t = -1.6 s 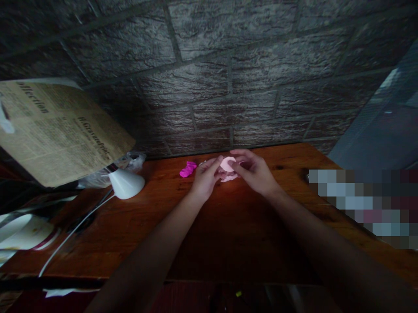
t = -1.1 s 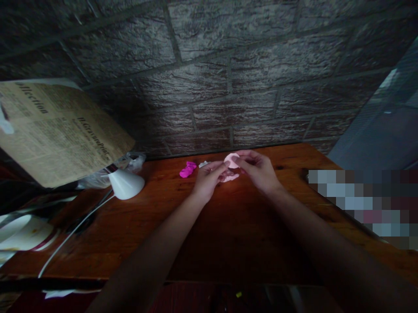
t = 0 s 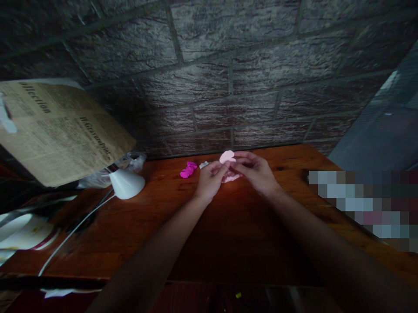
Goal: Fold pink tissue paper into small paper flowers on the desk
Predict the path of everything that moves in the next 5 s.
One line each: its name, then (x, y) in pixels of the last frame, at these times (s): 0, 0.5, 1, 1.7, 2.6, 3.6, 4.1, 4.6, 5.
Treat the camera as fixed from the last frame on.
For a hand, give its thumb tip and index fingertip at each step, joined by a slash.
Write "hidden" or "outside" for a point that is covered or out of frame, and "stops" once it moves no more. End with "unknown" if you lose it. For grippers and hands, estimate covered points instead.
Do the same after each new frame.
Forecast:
light pink paper flower: (227, 158) (227, 162) (226, 165) (224, 167) (227, 160) stops
left hand: (232, 161)/(228, 171) (230, 160)/(228, 163) (230, 160)/(228, 163) (228, 159)/(227, 162) (230, 160)/(228, 164) (229, 159)/(228, 163) (232, 160)/(229, 168) (227, 157)/(228, 164) (226, 160)/(222, 157)
right hand: (230, 163)/(233, 156) (229, 165)/(229, 162) (226, 167)/(226, 169) (224, 169)/(223, 172) (228, 164)/(227, 167) (232, 157)/(231, 162) (231, 158)/(231, 165) (234, 160)/(231, 159) (233, 158)/(234, 166)

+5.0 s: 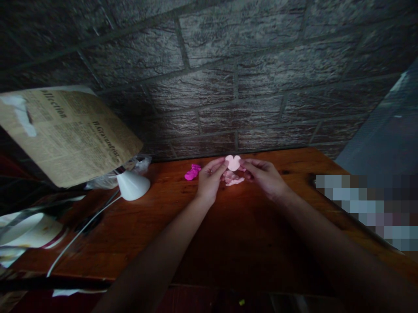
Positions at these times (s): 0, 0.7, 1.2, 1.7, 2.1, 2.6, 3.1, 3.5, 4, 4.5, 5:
left hand: (231, 163)/(227, 160) (228, 161)/(224, 159) (229, 158)/(231, 163) (230, 161)/(228, 167) (232, 160)/(227, 171) (235, 163)/(232, 164) (235, 163)/(233, 167) (231, 161)/(229, 163) stops
right hand: (238, 161)/(238, 169) (233, 166)/(233, 169) (231, 168)/(236, 174) (231, 170)/(235, 175) (235, 165)/(238, 170) (234, 164)/(237, 171) (233, 166)/(233, 167) (230, 171)/(231, 172) (230, 171)/(232, 173) (232, 169)/(232, 169) (233, 169)/(233, 168)

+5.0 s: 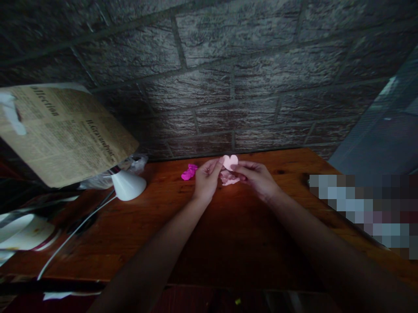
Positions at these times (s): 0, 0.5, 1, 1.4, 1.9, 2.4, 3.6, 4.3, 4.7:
right hand: (229, 169)/(230, 168) (229, 169)/(230, 169) (229, 171)/(230, 171) (228, 172)/(228, 173) (228, 171)/(229, 172) (226, 172)/(227, 173) (225, 171)/(226, 176) (225, 174)/(224, 180) (226, 170)/(226, 175)

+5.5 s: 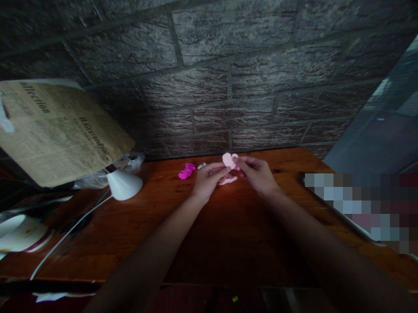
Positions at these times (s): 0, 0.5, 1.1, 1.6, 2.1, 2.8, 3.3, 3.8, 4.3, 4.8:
left hand: (232, 169)/(230, 165) (231, 167)/(228, 161) (231, 167)/(226, 161) (230, 166)/(226, 160) (227, 162)/(224, 161) stops

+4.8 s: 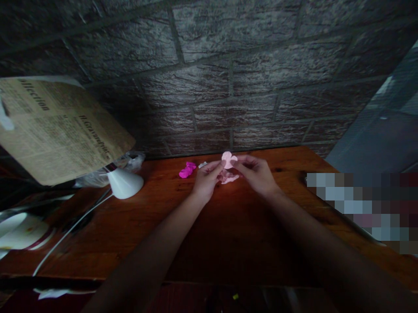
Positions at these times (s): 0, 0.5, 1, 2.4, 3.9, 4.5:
right hand: (230, 162)/(230, 163) (229, 164)/(229, 164) (232, 160)/(231, 160) (231, 163)/(231, 162) (232, 162)/(233, 157) (233, 162)/(235, 155)

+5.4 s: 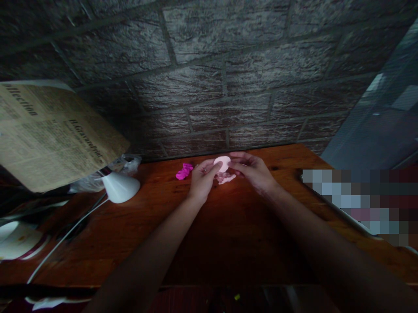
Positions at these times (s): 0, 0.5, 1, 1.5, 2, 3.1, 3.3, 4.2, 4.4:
right hand: (228, 164)/(229, 155) (228, 164)/(230, 156) (227, 165)/(228, 159) (225, 166)/(224, 165) (225, 165)/(225, 164) (226, 162)/(223, 165) (224, 166)/(222, 171) (224, 165)/(223, 165) (227, 161)/(227, 162)

